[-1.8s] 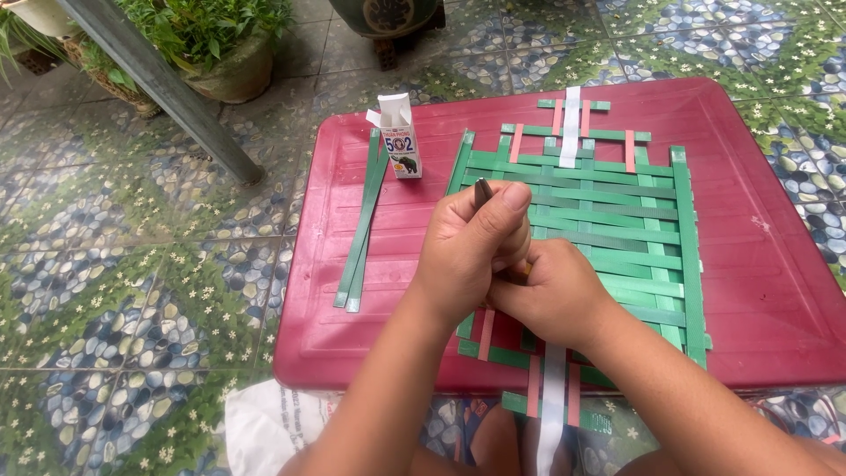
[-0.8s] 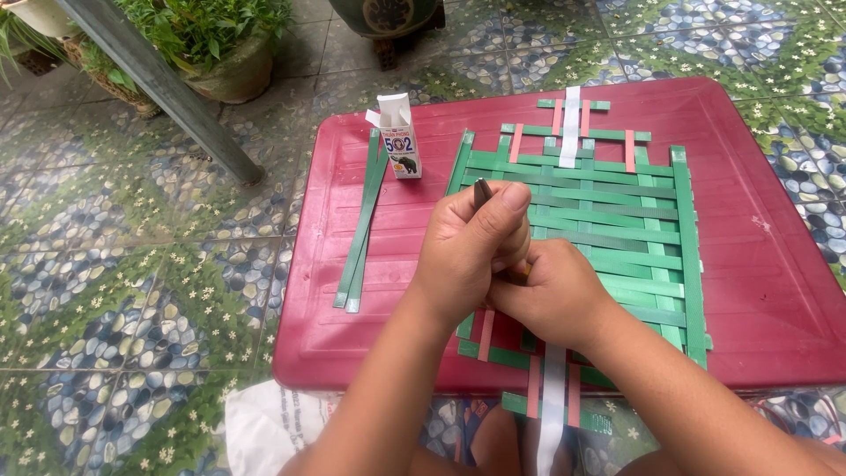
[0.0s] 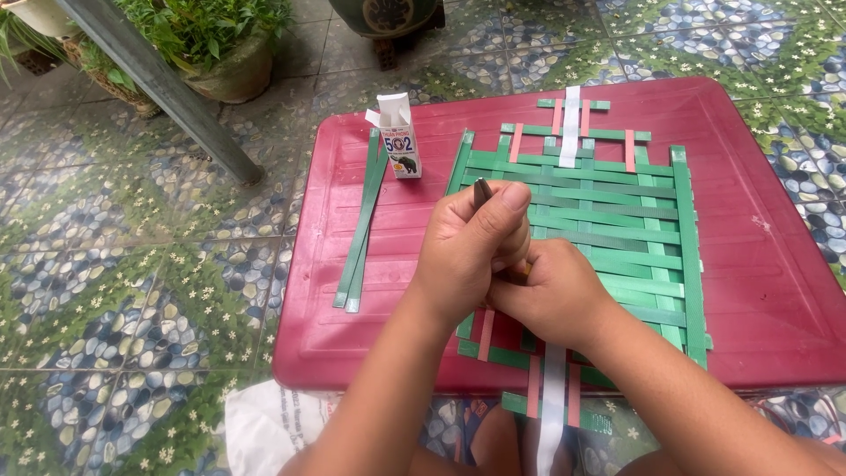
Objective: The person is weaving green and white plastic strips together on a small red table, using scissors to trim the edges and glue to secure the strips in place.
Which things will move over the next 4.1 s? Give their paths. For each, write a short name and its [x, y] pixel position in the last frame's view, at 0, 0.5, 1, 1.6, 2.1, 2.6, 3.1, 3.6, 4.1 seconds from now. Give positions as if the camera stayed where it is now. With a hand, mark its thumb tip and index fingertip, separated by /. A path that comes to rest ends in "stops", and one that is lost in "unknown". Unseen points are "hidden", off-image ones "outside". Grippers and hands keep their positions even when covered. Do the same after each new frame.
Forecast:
scissors with amber handles: [497, 246] [498, 246] [494, 248] [496, 249] [642, 181] [617, 190] [583, 209] [578, 214] [523, 252]
left hand: [521, 190]/[510, 235] [522, 191]/[512, 233] [516, 192]/[505, 239] [519, 191]/[505, 241] [501, 273]/[499, 255] [484, 351]/[487, 297] [489, 356]/[491, 297] [488, 357]/[489, 298] [486, 354]/[477, 296]
right hand: [481, 282]/[486, 290] [481, 282]/[489, 291] [480, 280]/[490, 292] [475, 276]/[493, 294] [571, 215]/[568, 240] [571, 231]/[569, 241] [544, 250]/[544, 265] [532, 250]/[531, 268] [484, 277]/[490, 279]

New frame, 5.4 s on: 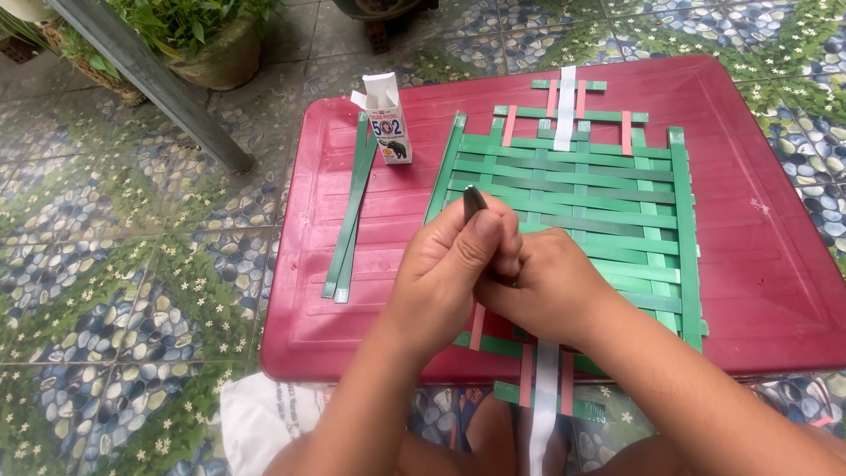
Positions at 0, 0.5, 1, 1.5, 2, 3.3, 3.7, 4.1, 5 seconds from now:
scissors with amber handles: [488, 247] [482, 245] [478, 245] [480, 248] [480, 252] [529, 228] [534, 231] [532, 233] [517, 248]
left hand: [492, 214]/[507, 248] [481, 211]/[499, 254] [477, 211]/[497, 256] [480, 213]/[496, 260] [481, 216]/[494, 264] [438, 332]/[458, 281] [477, 355]/[468, 282] [479, 364]/[462, 281] [477, 360]/[470, 284]
right hand: [483, 278]/[519, 293] [473, 278]/[498, 291] [473, 282]/[495, 291] [469, 287]/[494, 297] [468, 290]/[500, 303] [489, 261]/[489, 278] [508, 268]/[490, 266] [491, 267]/[483, 274] [475, 277]/[472, 293]

